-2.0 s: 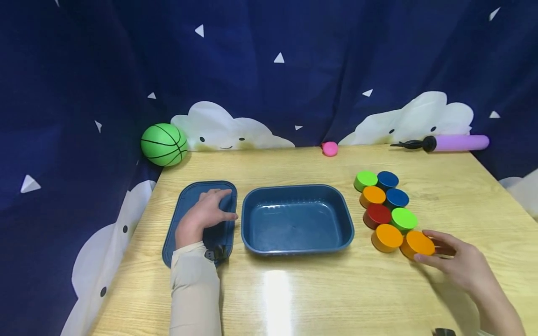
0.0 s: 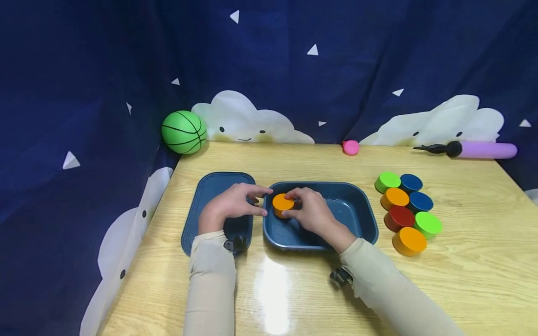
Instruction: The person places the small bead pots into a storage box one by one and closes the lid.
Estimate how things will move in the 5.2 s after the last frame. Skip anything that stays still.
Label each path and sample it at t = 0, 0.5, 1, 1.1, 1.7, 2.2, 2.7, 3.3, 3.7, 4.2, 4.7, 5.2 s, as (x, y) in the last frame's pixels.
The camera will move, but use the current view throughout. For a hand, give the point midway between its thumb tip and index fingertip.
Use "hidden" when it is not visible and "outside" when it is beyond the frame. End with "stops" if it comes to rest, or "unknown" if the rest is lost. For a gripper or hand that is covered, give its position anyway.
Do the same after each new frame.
orange bead pot: (409, 242) (409, 242) (409, 242) (409, 242) (409, 242) (409, 242) (409, 242) (410, 242) (415, 237) (392, 214) (343, 203) (311, 205)
right hand: (285, 205) (282, 206) (290, 201) (296, 200) (397, 205) (445, 236) (425, 238) (413, 239) (419, 236) (396, 212) (345, 201) (313, 202)

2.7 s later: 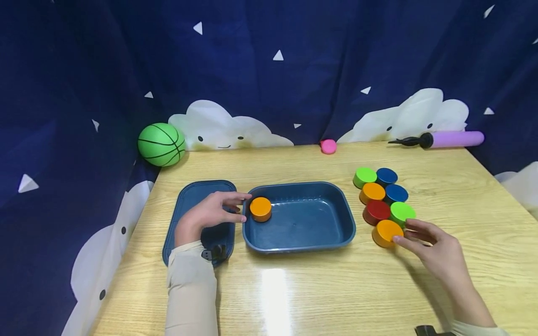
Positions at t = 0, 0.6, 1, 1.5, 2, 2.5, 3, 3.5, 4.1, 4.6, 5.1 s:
orange bead pot: (388, 234) (387, 235) (390, 229) (365, 208) (318, 202) (289, 206) (283, 207) stops
right hand: (401, 229) (390, 231) (395, 227) (370, 206) (322, 199) (292, 203) (287, 203) (286, 204) (286, 202) (328, 192) (407, 201)

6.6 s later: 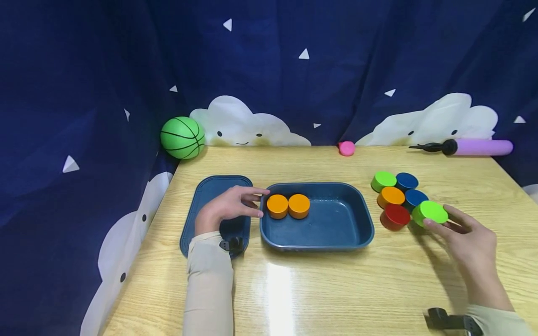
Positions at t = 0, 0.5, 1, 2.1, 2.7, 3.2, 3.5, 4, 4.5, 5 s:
green bead pot: (430, 215) (403, 202) (348, 204) (291, 226) (280, 229) stops
right hand: (435, 212) (410, 199) (354, 201) (295, 224) (283, 228) (281, 229) (284, 223) (331, 203) (389, 205) (407, 216)

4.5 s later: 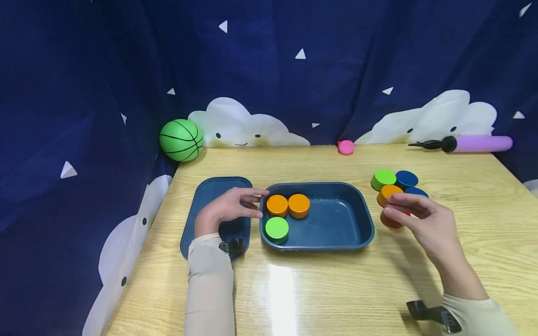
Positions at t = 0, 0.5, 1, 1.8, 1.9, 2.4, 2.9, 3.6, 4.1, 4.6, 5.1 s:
red bead pot: (392, 218) (392, 218) (395, 215) (394, 216) (394, 215) (391, 207) (361, 205) (317, 221) (303, 230) stops
right hand: (389, 204) (407, 214) (401, 215) (399, 214) (400, 213) (396, 205) (364, 202) (319, 220) (306, 227) (305, 228) (355, 202)

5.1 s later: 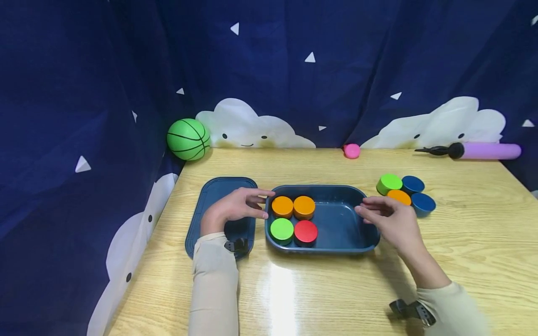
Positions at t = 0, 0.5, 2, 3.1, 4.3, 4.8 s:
orange bead pot: (399, 198) (399, 198) (395, 202) (357, 195) (326, 208) (326, 208)
right hand: (360, 206) (401, 207) (401, 202) (363, 195) (331, 208) (336, 203)

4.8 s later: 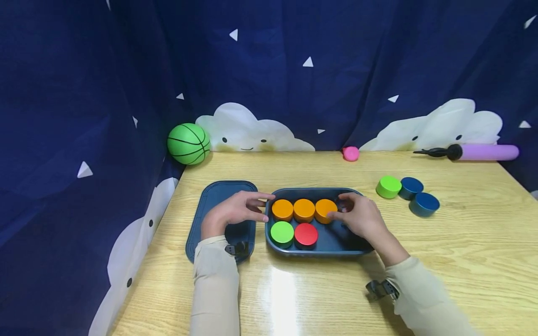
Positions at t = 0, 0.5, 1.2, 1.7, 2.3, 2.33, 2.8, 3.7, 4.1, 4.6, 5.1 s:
blue bead pot: (425, 204) (425, 204) (425, 204) (424, 205) (422, 206) (422, 206) (414, 207) (365, 197) (356, 203) (352, 209) (348, 211)
right hand: (336, 206) (385, 184) (434, 197) (432, 202) (429, 203) (428, 203) (420, 202) (366, 196) (358, 201) (353, 206) (352, 209)

